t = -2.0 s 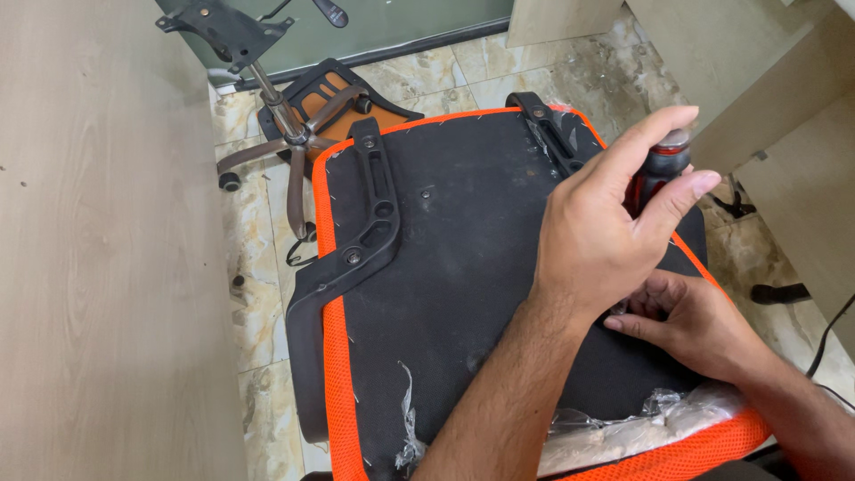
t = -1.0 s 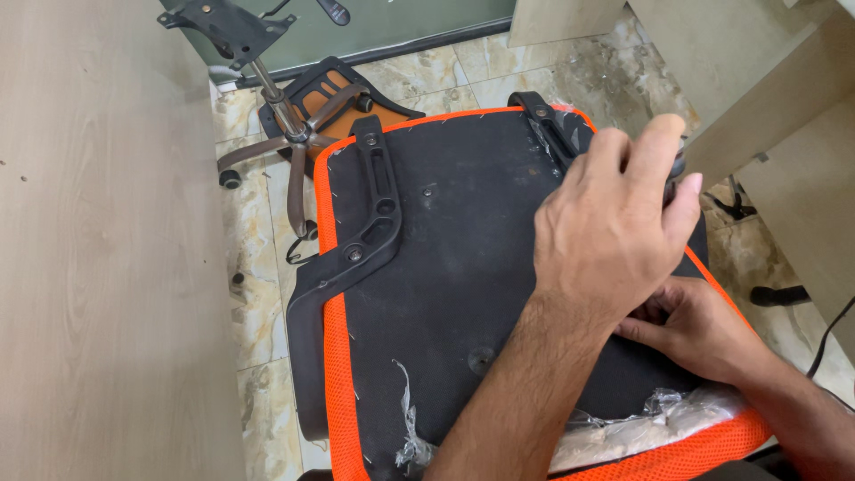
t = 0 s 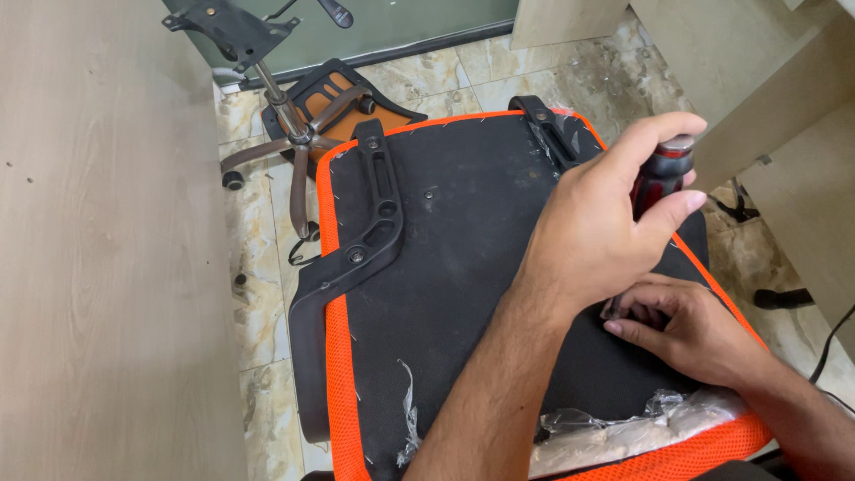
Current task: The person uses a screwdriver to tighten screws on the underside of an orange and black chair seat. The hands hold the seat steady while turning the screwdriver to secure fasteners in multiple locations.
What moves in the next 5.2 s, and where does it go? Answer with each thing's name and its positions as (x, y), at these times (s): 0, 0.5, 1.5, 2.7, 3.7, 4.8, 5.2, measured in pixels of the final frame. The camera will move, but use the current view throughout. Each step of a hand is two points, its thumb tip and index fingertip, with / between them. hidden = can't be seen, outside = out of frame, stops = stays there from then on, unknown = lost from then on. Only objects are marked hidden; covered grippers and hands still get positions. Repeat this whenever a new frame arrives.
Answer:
red and black screwdriver: (657, 183) (640, 169) (466, 233) (354, 361) (361, 359) (372, 347) (371, 344)
dark metal screw: (612, 310) (588, 292) (538, 255) hidden hidden (481, 326) (475, 346)
left hand: (708, 189)/(686, 133) (675, 165)/(647, 149) (461, 109)/(461, 105) (312, 291)/(303, 268) (323, 302)/(309, 267) (321, 297)/(312, 271) (322, 294)/(318, 269)
right hand: (612, 330)/(611, 317) (609, 331)/(610, 310) (537, 220)/(528, 256) (455, 462)/(407, 381) (443, 288)/(447, 324) (477, 334)/(469, 326) (480, 354)/(468, 342)

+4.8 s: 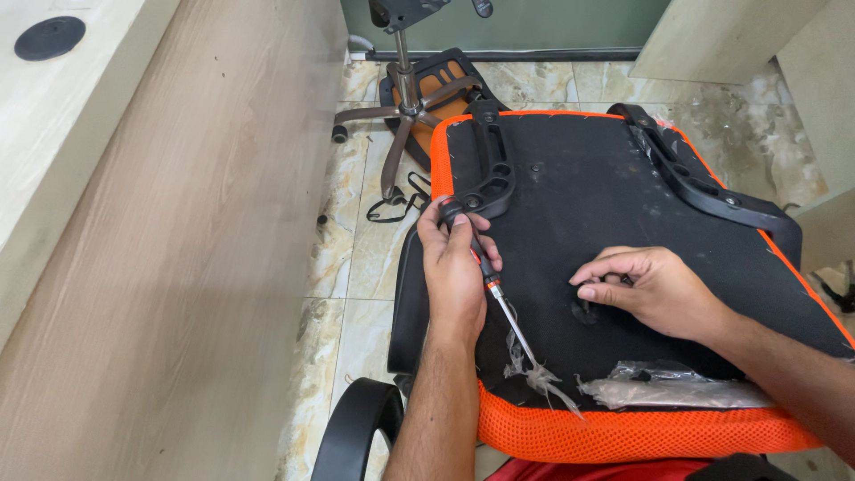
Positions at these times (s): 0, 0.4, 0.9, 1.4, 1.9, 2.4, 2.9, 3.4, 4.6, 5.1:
red and black screwdriver: (488, 275) (490, 271) (495, 270) (600, 98) (602, 119) (623, 141) (632, 137) (606, 133) (642, 141) (680, 155)
dark metal screw: (588, 287) (581, 302) (586, 303) (585, 302) (588, 304) hidden hidden hidden (591, 308) hidden
left hand: (458, 217)/(449, 196) (465, 212)/(457, 195) (476, 213)/(465, 195) (624, 89)/(616, 59) (617, 117)/(617, 88) (668, 124)/(634, 117) (655, 142)/(605, 89) (633, 128)/(613, 94) (706, 124)/(680, 151) (767, 140)/(681, 127)
right hand: (583, 293)/(574, 285) (585, 310)/(575, 296) (587, 314)/(578, 301) (589, 316)/(578, 300) (584, 319)/(585, 310) (582, 315)/(571, 302) (581, 314)/(569, 299) (580, 316)/(568, 302) (579, 324)/(581, 316) (589, 311)/(584, 288)

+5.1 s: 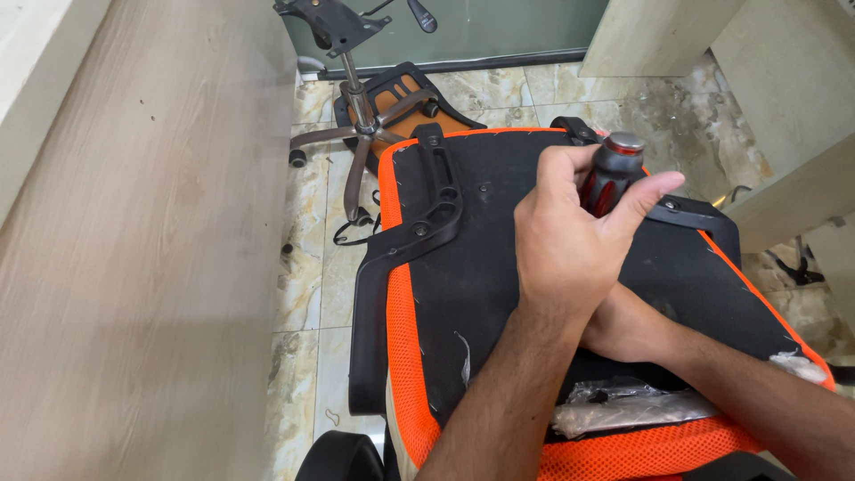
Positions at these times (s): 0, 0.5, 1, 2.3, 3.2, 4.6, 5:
red and black screwdriver: (605, 183) (571, 165) (617, 181) (610, 180) (615, 168) (572, 173) (611, 184)
left hand: (679, 169)/(605, 154) (603, 164)/(579, 155) (663, 196)/(617, 155) (640, 209)/(593, 143) (627, 192)/(596, 151) (596, 194)/(557, 145) (633, 215)/(581, 147)
right hand: (549, 326)/(542, 303) (553, 330)/(532, 299) (553, 317)/(542, 281) (551, 336)/(531, 315) (556, 326)/(545, 293) (546, 341)/(532, 306) (551, 335)/(542, 297)

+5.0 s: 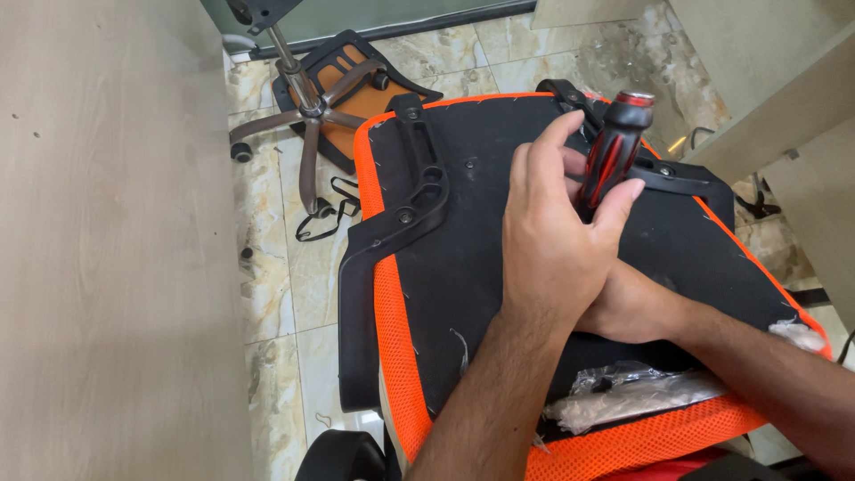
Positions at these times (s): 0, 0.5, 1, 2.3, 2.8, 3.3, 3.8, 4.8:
red and black screwdriver: (609, 160) (588, 148) (628, 181) (615, 179) (569, 176) (543, 174) (542, 183) (575, 179)
left hand: (635, 192)/(575, 122) (615, 163)/(575, 122) (672, 210)/(619, 140) (671, 210)/(599, 132) (632, 160)/(530, 89) (590, 154)/(543, 105) (595, 180)/(516, 124) (623, 182)/(573, 149)
right hand: (551, 319)/(538, 281) (551, 310)/(541, 288) (547, 311)/(538, 278) (547, 318)/(534, 284) (543, 321)/(528, 279) (541, 329)/(517, 312) (535, 333)/(511, 300) (542, 298)/(533, 283)

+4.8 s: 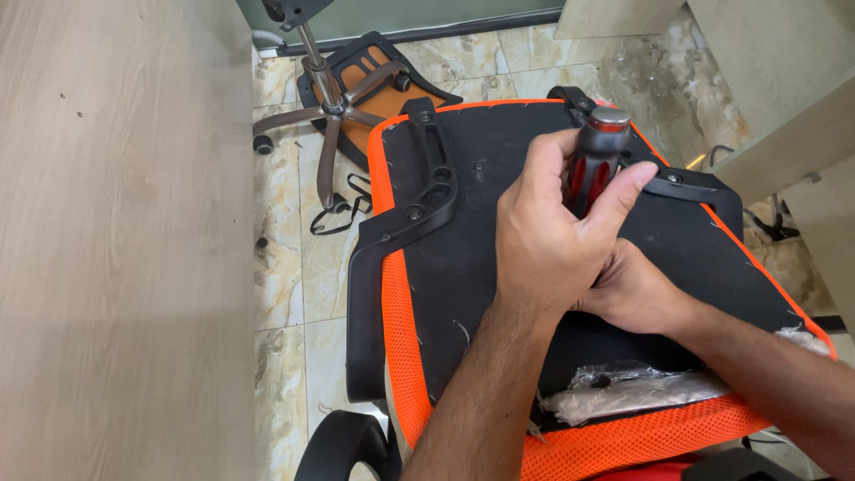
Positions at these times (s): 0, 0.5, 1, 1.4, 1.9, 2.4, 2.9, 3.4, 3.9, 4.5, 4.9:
red and black screwdriver: (592, 174) (621, 147) (589, 151) (584, 161) (590, 161) (589, 158) (565, 152) (557, 151) (555, 147) (554, 139) (551, 141)
left hand: (640, 177)/(591, 145) (625, 167)/(579, 96) (617, 160)/(578, 116) (623, 166)/(570, 107) (626, 175)/(573, 104) (630, 160)/(586, 87) (598, 149)/(559, 88) (601, 148)/(557, 88) (593, 135)/(550, 76) (574, 148)/(546, 91) (576, 145)/(551, 90)
right hand: (553, 296)/(545, 280) (558, 292)/(549, 263) (566, 291)/(551, 274) (558, 290)/(550, 277) (556, 293)/(544, 286) (551, 297)/(541, 284) (548, 316)/(530, 302) (551, 321)/(532, 306) (552, 322)/(531, 303) (556, 330)/(532, 307) (554, 333)/(538, 315)

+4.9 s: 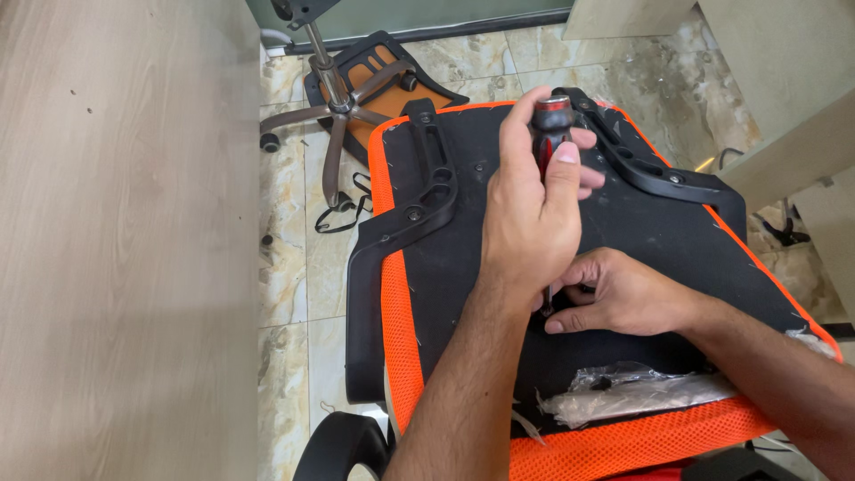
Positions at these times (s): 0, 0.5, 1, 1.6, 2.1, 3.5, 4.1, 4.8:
red and black screwdriver: (548, 142) (554, 150) (557, 140) (585, 143) (559, 140) (564, 130) (567, 151) (573, 159)
left hand: (572, 145)/(548, 91) (582, 153)/(540, 76) (587, 134)/(557, 77) (594, 167)/(579, 92) (579, 149)/(560, 90) (572, 153)/(556, 80) (595, 157)/(563, 84) (625, 155)/(574, 86)
right hand: (552, 334)/(536, 316) (554, 330)/(532, 309) (554, 327)/(533, 309) (554, 326)/(530, 294) (553, 330)/(531, 310) (554, 327)/(530, 305) (553, 328)/(527, 291) (553, 323)/(528, 286)

